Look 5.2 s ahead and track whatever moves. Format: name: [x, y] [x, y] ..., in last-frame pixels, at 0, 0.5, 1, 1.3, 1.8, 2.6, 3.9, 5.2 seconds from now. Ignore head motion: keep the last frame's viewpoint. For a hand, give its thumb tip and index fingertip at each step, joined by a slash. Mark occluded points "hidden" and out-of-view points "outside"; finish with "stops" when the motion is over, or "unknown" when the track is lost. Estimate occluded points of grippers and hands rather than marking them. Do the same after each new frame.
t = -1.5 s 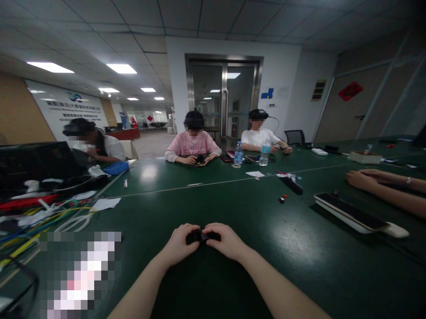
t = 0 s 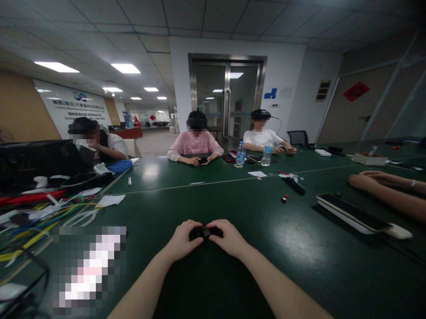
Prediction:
left hand: [202, 240]/[203, 227] [202, 240]/[203, 227] [202, 240]/[203, 227] [201, 239]/[203, 228] [203, 243]/[204, 230] [146, 225]/[137, 222] [203, 239]/[204, 227] [200, 243]/[202, 227]

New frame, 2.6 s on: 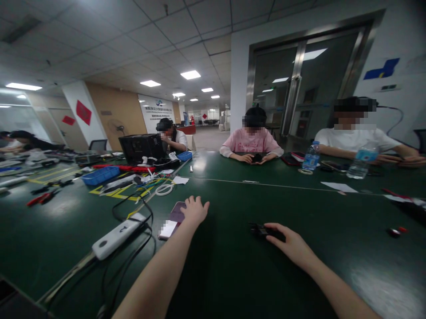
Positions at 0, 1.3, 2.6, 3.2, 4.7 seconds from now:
small black plastic device: [264, 231] [259, 225] stops
left hand: [208, 202]/[201, 198] [260, 230]/[260, 220] [257, 233]/[258, 220] stops

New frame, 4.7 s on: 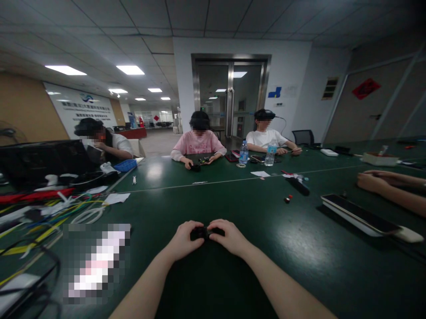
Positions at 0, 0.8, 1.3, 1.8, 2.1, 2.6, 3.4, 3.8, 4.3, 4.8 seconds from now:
tiny metallic component: hidden [216, 218] [223, 212] [228, 208] [229, 207] [231, 207] [231, 208] [230, 208] stops
right hand: [212, 237]/[208, 230] [218, 221]/[216, 214] [227, 214]/[223, 208] [230, 211]/[228, 206] [232, 210]/[229, 207] [235, 208]/[232, 205] [235, 208]/[231, 207] [235, 208]/[230, 207] [232, 210]/[229, 206] [230, 212]/[229, 206]

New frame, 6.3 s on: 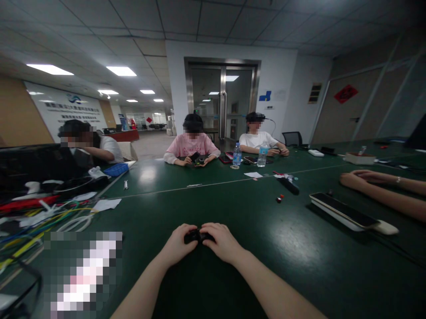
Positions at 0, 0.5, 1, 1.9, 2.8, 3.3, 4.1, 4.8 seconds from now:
tiny metallic component: hidden [202, 233] [201, 232] hidden hidden hidden [209, 222] [223, 212]
right hand: [206, 242]/[200, 232] [207, 240]/[203, 226] [207, 240]/[204, 226] [205, 242]/[202, 234] [204, 241]/[202, 236] [205, 240]/[202, 234] [211, 226]/[210, 218] [226, 213]/[224, 208]

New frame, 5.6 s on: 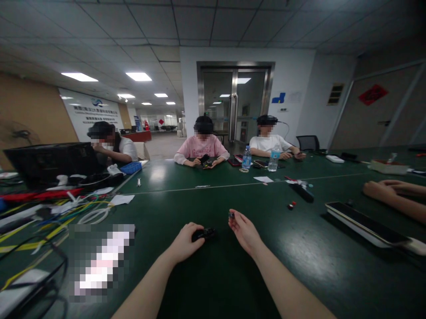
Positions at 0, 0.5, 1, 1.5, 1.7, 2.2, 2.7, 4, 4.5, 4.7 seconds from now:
right hand: [236, 213]/[231, 211] [234, 215]/[230, 210] stops

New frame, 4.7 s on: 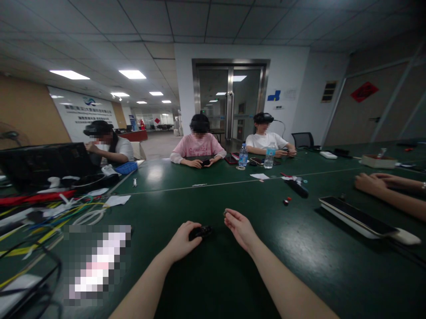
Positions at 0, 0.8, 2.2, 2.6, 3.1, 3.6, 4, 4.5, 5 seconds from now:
tiny metallic component: [224, 214] [211, 227] [205, 231] stops
right hand: [228, 215]/[227, 210] [214, 231]/[212, 223] [232, 210]/[230, 207] stops

